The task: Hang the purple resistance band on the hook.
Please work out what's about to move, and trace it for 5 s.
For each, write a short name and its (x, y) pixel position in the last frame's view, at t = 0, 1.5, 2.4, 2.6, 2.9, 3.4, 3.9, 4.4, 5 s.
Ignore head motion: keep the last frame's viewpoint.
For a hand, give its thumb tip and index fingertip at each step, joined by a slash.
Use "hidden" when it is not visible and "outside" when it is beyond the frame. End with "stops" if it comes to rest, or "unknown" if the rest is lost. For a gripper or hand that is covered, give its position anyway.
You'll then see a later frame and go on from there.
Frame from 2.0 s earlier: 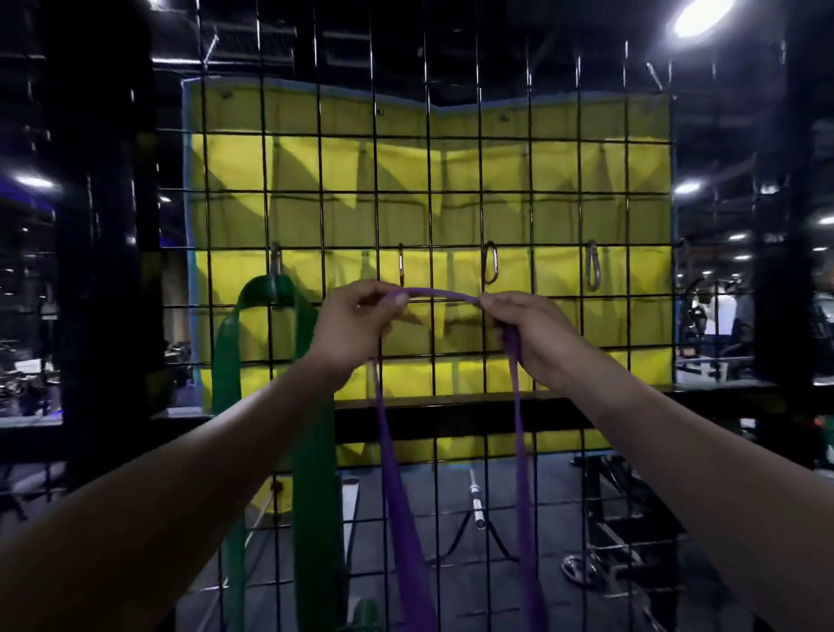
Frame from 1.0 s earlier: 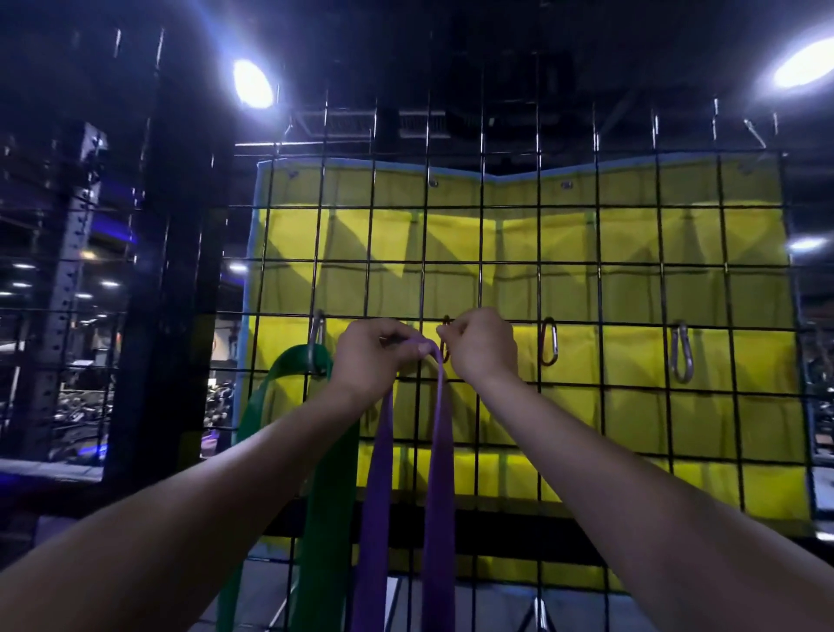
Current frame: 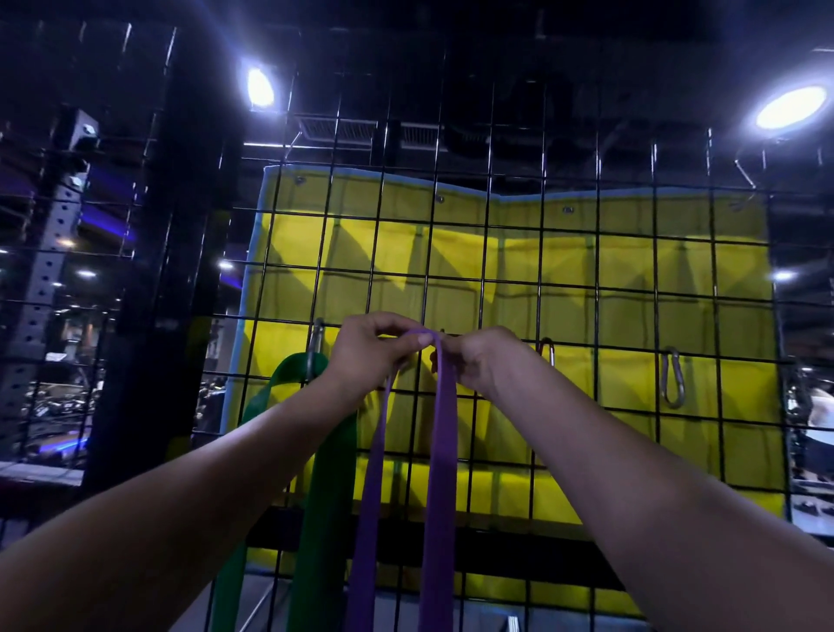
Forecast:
purple resistance band: (443, 476) (420, 479) (449, 500) (450, 496) (442, 509) (444, 495) (447, 487) (454, 499) (458, 497)
left hand: (429, 338)/(429, 332) (419, 334)/(414, 333) (426, 360)/(418, 367) (426, 360)/(421, 360) (427, 354)/(419, 358) (422, 352)/(432, 360) (422, 348)/(428, 356) (428, 349)/(427, 350) (431, 365)/(437, 362)
right hand: (425, 338)/(434, 353) (410, 334)/(430, 355) (417, 335)/(433, 354) (423, 344)/(432, 353) (433, 356)/(426, 361) (439, 358)/(432, 361) (422, 336)/(433, 359) stops

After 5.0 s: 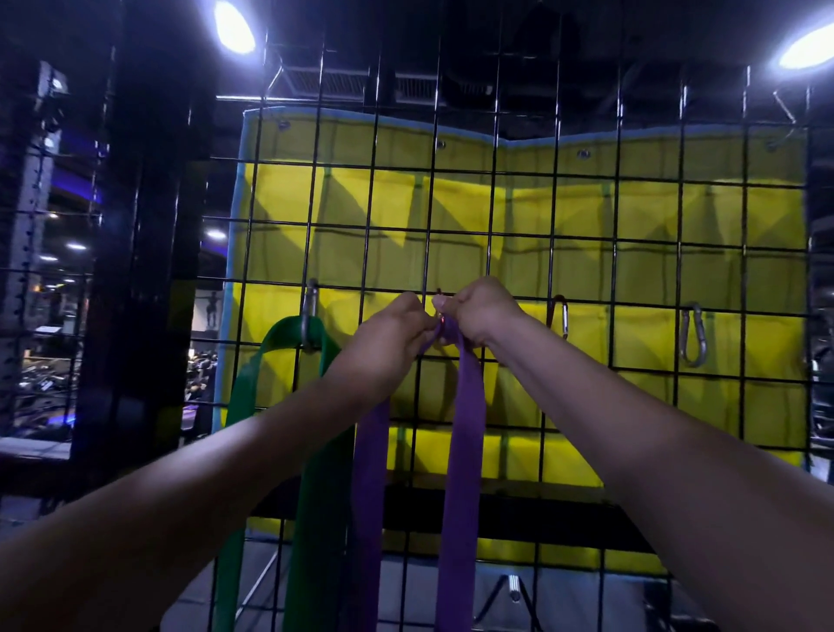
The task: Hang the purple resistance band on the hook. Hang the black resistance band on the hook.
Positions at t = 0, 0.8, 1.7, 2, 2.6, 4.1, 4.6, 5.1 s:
purple resistance band: (465, 463) (470, 477) (466, 498) (482, 532) (457, 583) (425, 513) stops
left hand: (435, 326)/(442, 324) (439, 325)/(440, 335) (431, 394)/(428, 323) (402, 401)/(422, 341) (419, 494)/(434, 439) unknown
right hand: (427, 294)/(438, 321) (457, 326)/(445, 328) (451, 393)/(457, 324) (456, 411)/(448, 341) (506, 523)/(516, 459) unknown

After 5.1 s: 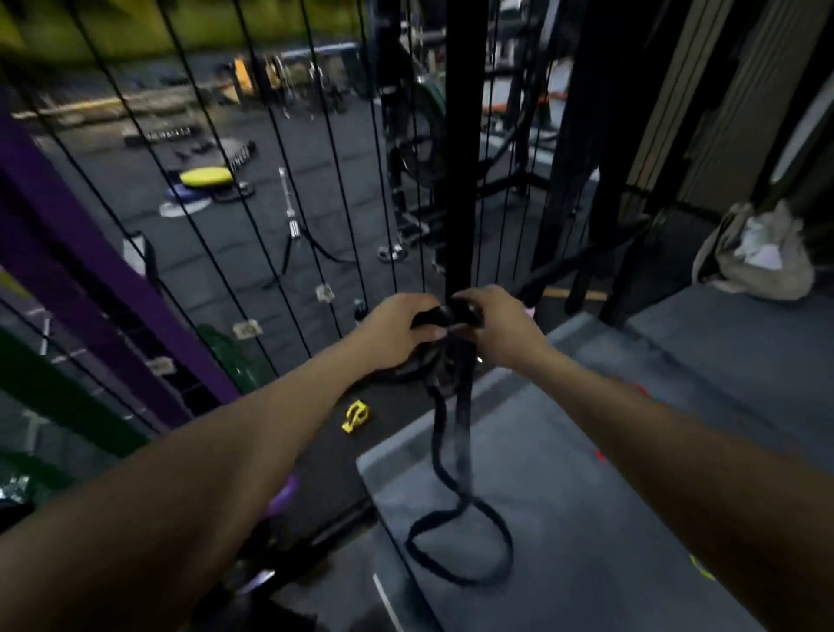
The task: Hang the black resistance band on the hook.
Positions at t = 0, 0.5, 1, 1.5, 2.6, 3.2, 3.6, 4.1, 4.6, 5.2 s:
black resistance band: (456, 437) (407, 211) (390, 82) (337, 52) outside outside outside outside outside outside
left hand: (443, 330)/(436, 330) (391, 100)/(389, 93) outside outside outside outside outside outside outside outside
right hand: (452, 329)/(450, 308) (434, 41)/(416, 55) (423, 36)/outside outside outside outside outside outside outside outside

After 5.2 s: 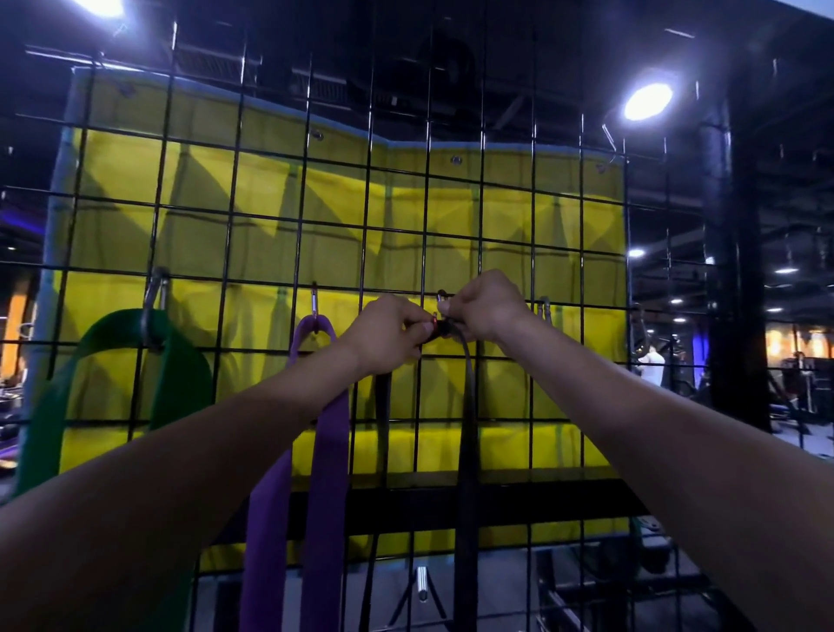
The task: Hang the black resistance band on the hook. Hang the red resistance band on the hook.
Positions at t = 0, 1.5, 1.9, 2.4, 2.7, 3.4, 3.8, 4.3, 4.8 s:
black resistance band: (468, 469) (469, 513) (470, 616) outside outside stops
left hand: (431, 319)/(435, 333) (444, 361)/(443, 322) (438, 483)/(418, 413) (421, 519)/(420, 446) (477, 597)/(476, 527) outside unknown
right hand: (434, 304)/(442, 317) (461, 314)/(460, 315) (463, 461)/(463, 443) (474, 494)/(479, 429) (539, 601)/(548, 522) outside unknown

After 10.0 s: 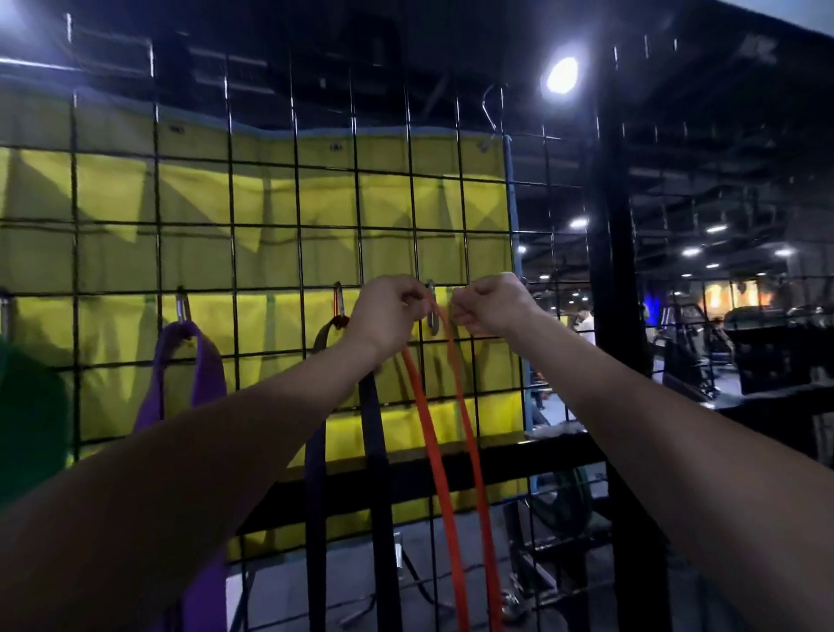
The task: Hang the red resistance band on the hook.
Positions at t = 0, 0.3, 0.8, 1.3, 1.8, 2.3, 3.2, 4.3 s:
red resistance band: (472, 450) (472, 441) (439, 437) (440, 435) (449, 428) (449, 430) (459, 450) (462, 489)
left hand: (428, 300)/(434, 298) (433, 300)/(435, 292) (420, 299)/(421, 293) (417, 297)/(421, 293) (422, 292)/(427, 287) (421, 298)/(419, 297) (426, 345)/(430, 322) (439, 377)/(445, 325)
right hand: (454, 292)/(452, 302) (433, 293)/(440, 300) (423, 295)/(426, 306) (415, 297)/(423, 306) (416, 290)/(424, 306) (418, 293)/(427, 303) (428, 301)/(431, 309) (449, 310)/(446, 316)

